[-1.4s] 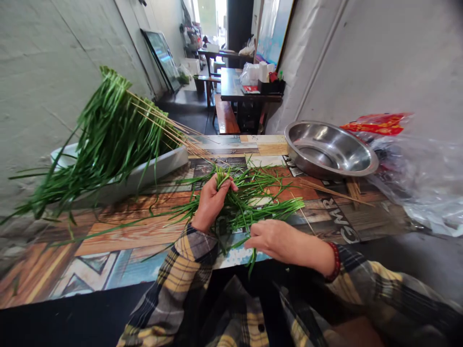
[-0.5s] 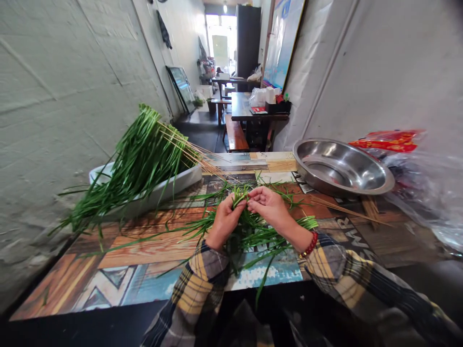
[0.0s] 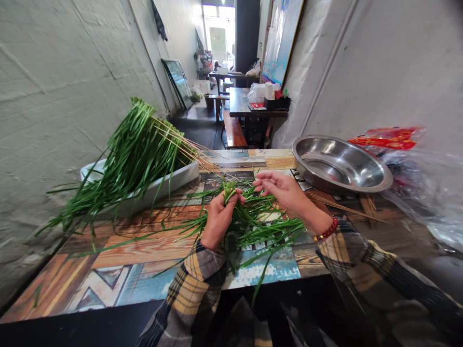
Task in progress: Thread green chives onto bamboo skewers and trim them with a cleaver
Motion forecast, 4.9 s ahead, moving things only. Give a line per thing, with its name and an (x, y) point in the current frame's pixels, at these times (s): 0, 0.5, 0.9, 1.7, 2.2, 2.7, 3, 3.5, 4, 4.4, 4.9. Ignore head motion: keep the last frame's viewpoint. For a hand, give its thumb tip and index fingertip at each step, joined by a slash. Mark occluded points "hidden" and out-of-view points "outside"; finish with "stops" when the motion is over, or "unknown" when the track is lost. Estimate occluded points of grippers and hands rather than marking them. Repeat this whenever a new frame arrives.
bunch of green chives: (233, 210) (199, 180) (194, 167) (211, 201) (206, 200) (203, 200) (202, 200) (206, 201) (200, 200) stops
left hand: (237, 195)/(241, 194) (186, 158)/(190, 158) (203, 153)/(208, 152) (229, 191)/(234, 192) (216, 188)/(222, 188) unknown
right hand: (261, 183)/(255, 178) (264, 210)/(256, 207) (263, 203)/(257, 203) (251, 185)/(251, 188) (241, 191)/(237, 190) (242, 213)/(237, 205) (279, 184)/(275, 183) (280, 185)/(279, 184) (284, 163)/(280, 170) (272, 173)/(267, 171) (289, 183)/(283, 184)

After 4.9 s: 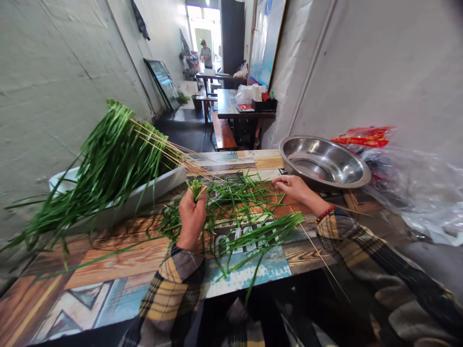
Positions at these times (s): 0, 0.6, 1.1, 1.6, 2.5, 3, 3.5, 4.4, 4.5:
bunch of green chives: (187, 204) (189, 205) (202, 205) (193, 206) (164, 210) (186, 207) (159, 211) (187, 204) (171, 207)
left hand: (203, 191)/(207, 192) (206, 191)/(209, 192) (222, 197)/(226, 201) (205, 193)/(209, 201) (147, 189)/(156, 193) (198, 192)/(206, 194) (152, 190)/(160, 196) (195, 192)/(199, 198) (176, 190)/(182, 192)
right hand: (278, 184)/(272, 184) (276, 209)/(276, 213) (232, 201)/(229, 201) (238, 207)/(235, 209) (260, 189)/(259, 182) (224, 190)/(218, 192) (214, 215)/(205, 218) (233, 187)/(231, 190) (247, 175)/(244, 174)

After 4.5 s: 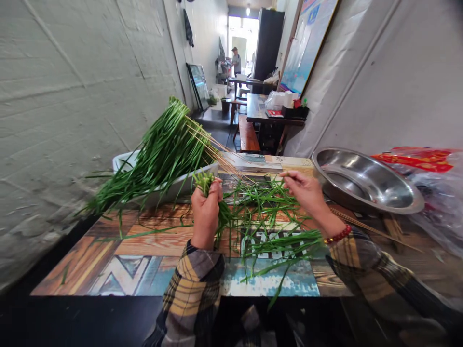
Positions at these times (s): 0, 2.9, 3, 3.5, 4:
bunch of green chives: (213, 197) (232, 180) (228, 181) (210, 210) (211, 227)
left hand: (219, 182)/(223, 184) (250, 183)/(242, 184) (245, 183)/(236, 186) (229, 207)/(231, 206) (233, 226)/(240, 222)
right hand: (284, 179)/(279, 177) (351, 244)/(339, 239) (351, 244)/(339, 239) (325, 220)/(314, 216) (300, 193)/(297, 195)

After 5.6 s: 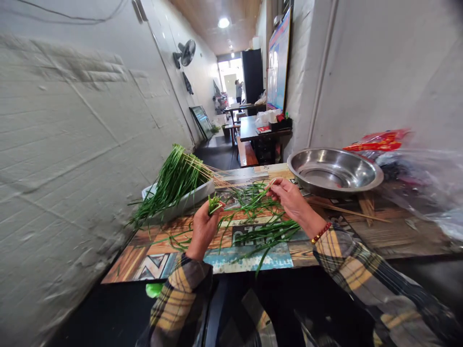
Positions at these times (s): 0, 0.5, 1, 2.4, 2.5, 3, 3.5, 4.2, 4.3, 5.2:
bunch of green chives: (212, 212) (245, 200) (225, 196) (193, 209) (186, 203) (236, 197) (239, 202) (239, 198) stops
bamboo skewer threaded with chives: (289, 228) (289, 228) (289, 228) (267, 194) (262, 193) (270, 211) (273, 211) stops
left hand: (221, 206)/(224, 206) (261, 195)/(264, 201) (234, 194)/(237, 195) (199, 195)/(197, 200) (194, 192)/(192, 196) (250, 195)/(252, 195) (263, 205)/(263, 191) (266, 209)/(267, 211) (266, 207)/(266, 211) (262, 201)/(264, 203)
right hand: (270, 186)/(271, 186) (271, 196)/(270, 195) (298, 190)/(293, 188) (278, 187)/(278, 187) (274, 186)/(274, 185) (273, 200)/(272, 204) (273, 199)/(271, 203) (272, 201)/(271, 206) (273, 200)/(271, 205) (272, 202)/(268, 202)

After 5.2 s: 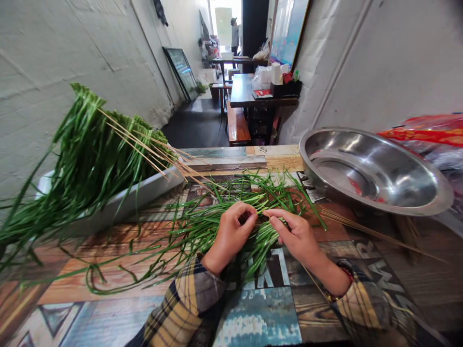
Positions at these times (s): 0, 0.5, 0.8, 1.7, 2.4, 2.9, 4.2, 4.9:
right hand: (271, 219)/(263, 215) (269, 220)/(260, 217) (268, 221)/(259, 217) (269, 222)/(263, 212) (269, 221)/(264, 212) (268, 222)/(261, 219) (269, 222)/(264, 212) (270, 224)/(269, 229)

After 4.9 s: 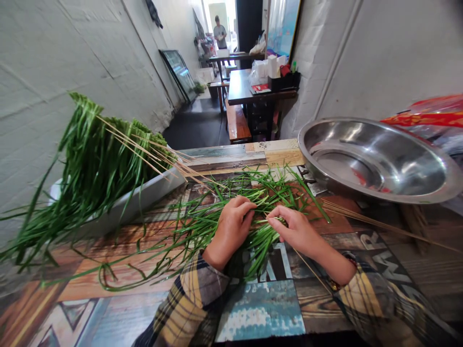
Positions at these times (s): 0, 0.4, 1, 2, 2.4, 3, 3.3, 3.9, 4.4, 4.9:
left hand: (252, 211)/(259, 209) (254, 212)/(255, 218) (259, 213)/(260, 213) (259, 212)/(261, 216) (259, 212)/(261, 215) (258, 212)/(261, 215) (259, 213)/(262, 216) (260, 215)/(265, 219) (246, 204)/(253, 203) (249, 208)/(251, 213)
right hand: (270, 219)/(269, 224) (268, 218)/(267, 223) (270, 217)/(262, 213) (270, 217)/(260, 213) (269, 218)/(260, 213) (270, 218)/(261, 214) (270, 218)/(263, 215) (270, 219)/(265, 211) (270, 216)/(267, 216) (268, 218)/(265, 217)

